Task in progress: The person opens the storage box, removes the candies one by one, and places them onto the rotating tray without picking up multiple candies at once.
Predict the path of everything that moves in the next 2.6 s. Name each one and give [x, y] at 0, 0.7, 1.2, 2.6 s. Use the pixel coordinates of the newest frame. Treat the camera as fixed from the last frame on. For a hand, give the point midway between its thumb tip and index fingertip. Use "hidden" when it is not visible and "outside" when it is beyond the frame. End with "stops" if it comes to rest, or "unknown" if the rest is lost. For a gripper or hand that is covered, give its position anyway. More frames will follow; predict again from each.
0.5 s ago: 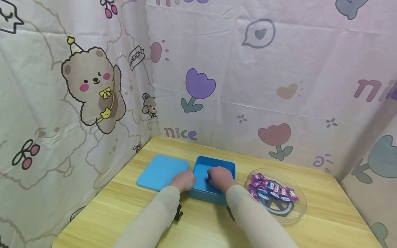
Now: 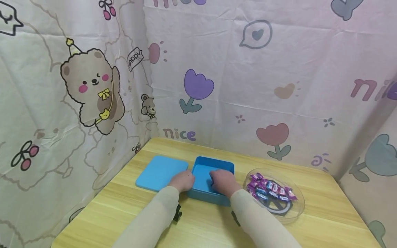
small wrapped candy: [212, 183] [225, 173] [256, 178] [272, 193]
right hand: [209, 184] [219, 174] [254, 183] [269, 201]

